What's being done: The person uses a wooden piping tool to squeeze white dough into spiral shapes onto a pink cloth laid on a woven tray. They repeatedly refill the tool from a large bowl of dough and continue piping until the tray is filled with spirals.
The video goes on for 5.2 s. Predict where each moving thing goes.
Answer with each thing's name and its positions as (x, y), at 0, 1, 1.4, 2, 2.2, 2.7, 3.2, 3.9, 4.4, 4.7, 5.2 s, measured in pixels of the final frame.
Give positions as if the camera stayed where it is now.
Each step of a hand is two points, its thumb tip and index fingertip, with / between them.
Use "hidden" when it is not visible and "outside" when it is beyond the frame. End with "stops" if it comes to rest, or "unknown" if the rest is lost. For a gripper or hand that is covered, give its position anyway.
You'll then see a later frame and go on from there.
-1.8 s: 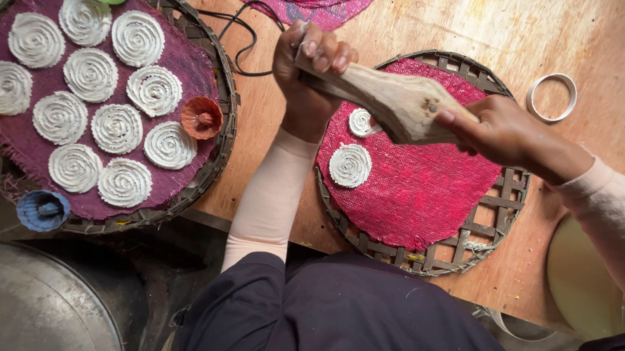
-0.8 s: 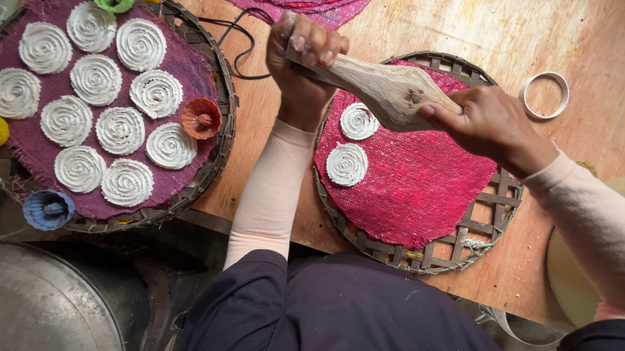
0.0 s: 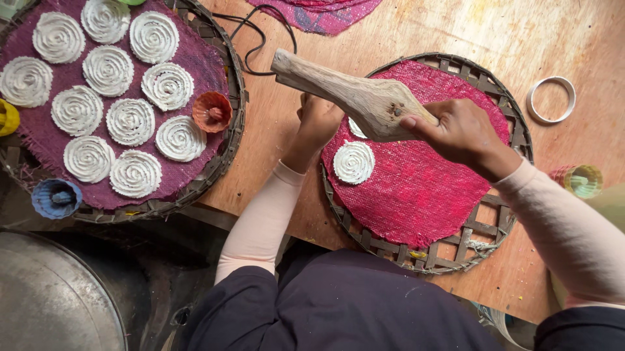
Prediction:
wooden plunger with white piston: (376, 107) (446, 102) (458, 109) (253, 152) (199, 221) (190, 239) (191, 229) (193, 225) (209, 221) (302, 212) (543, 268)
wooden piping barrel with handles: (337, 101) (417, 109) (427, 112) (276, 159) (211, 178) (193, 196) (195, 190) (195, 189) (254, 183) (295, 179) (433, 232)
left hand: (350, 92)/(351, 83) (360, 136)/(361, 134) (370, 133)/(373, 116) (357, 143)/(329, 88) (265, 179)/(226, 144) (233, 201)/(202, 176) (231, 198)/(208, 175) (233, 198)/(221, 178) (241, 199)/(235, 181) (346, 213)/(341, 188) (441, 233)/(427, 216)
right hand: (406, 122)/(413, 126) (472, 133)/(464, 163) (484, 141)/(469, 169) (478, 60)/(467, 57) (382, 105)/(382, 95) (373, 96)/(377, 94) (371, 112)/(369, 101) (362, 116)/(365, 111) (371, 107)/(374, 104) (416, 159)/(420, 147) (531, 227)/(589, 222)

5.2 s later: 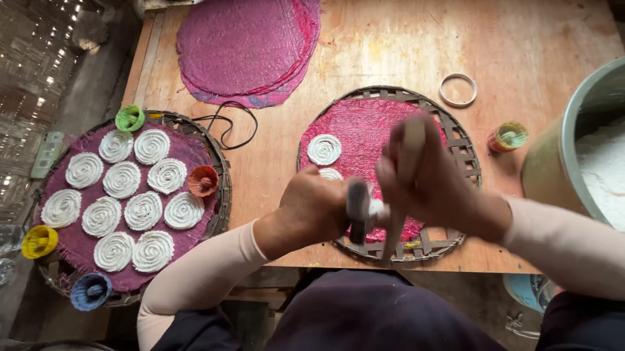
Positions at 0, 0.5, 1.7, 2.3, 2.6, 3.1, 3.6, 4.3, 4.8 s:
wooden plunger with white piston: (402, 185) (490, 144) (346, 139) (357, 137) (438, 130) (538, 107) (423, 94) (442, 109) (436, 100)
wooden piping barrel with handles: (357, 210) (378, 226) (359, 212) (345, 204) (430, 196) (529, 165) (437, 131) (465, 159) (393, 129)
wooden-handled dough spatula: hidden hidden outside outside outside outside (578, 214) (507, 161) outside
left hand: (364, 209)/(347, 199) (354, 227)/(351, 210) (319, 174)/(331, 167) (315, 181)/(325, 159) (415, 194)/(421, 166) (584, 168)/(570, 146) (436, 94)/(454, 101) (472, 123)/(492, 123) (418, 104)/(437, 99)
right hand: (384, 164)/(396, 140) (405, 144)/(415, 125) outside outside outside outside outside (523, 213)/(529, 195) (603, 267)/(621, 231)

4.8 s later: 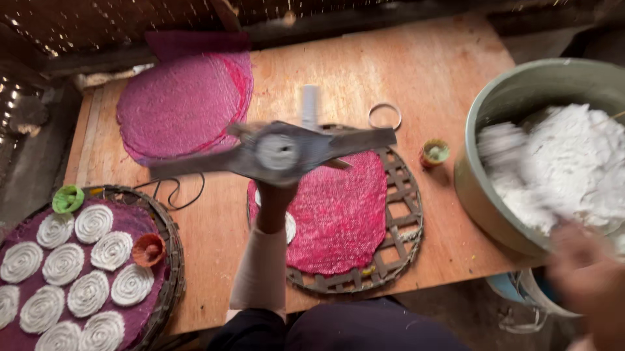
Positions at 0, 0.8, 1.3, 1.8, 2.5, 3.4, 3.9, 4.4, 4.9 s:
wooden plunger with white piston: (309, 122) (405, 167) (363, 189) (346, 201) (330, 211) (315, 215) (315, 215) (315, 212) (328, 223)
wooden piping barrel with handles: (279, 153) (275, 199) (304, 232) (312, 222) (312, 232) (297, 235) (297, 235) (297, 231) (311, 242)
left hand: (291, 128)/(312, 121) (312, 195)/(294, 180) (327, 247)/(313, 223) (331, 239)/(318, 212) (234, 195)/(248, 197) (208, 206)/(223, 214) (202, 208)/(218, 218) (207, 203)/(225, 216) (226, 214)/(240, 226)
right hand: (490, 237)/(496, 203) (424, 176)/(395, 147) (372, 250)/(369, 174) (376, 253)/(364, 207) (373, 211)/(393, 231) (354, 216)/(380, 227) (352, 218)/(369, 218) (351, 216)/(367, 210) (361, 228)/(379, 227)

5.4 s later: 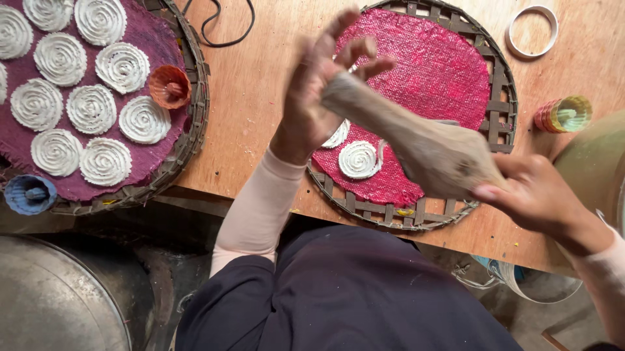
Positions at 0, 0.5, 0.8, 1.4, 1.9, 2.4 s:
wooden plunger with white piston: (441, 158) (429, 149) (417, 143) (424, 134) (437, 131) (448, 127)
wooden piping barrel with handles: (405, 166) (392, 156) (379, 146) (387, 136) (394, 125) (409, 126)
woven tray with bright pink cloth: (410, 113) (410, 113) (410, 113) (410, 113) (406, 116) (403, 100)
left hand: (304, 49)/(362, 30) (374, 121)/(378, 109) (356, 136)/(351, 132) (343, 169)/(343, 161) (322, 189)/(296, 176) (292, 106)/(285, 102)
right hand: (474, 188)/(471, 167) (457, 183)/(448, 167) (447, 175)/(442, 166) (451, 169)/(444, 167) (464, 165)/(456, 177) (479, 167)/(454, 172)

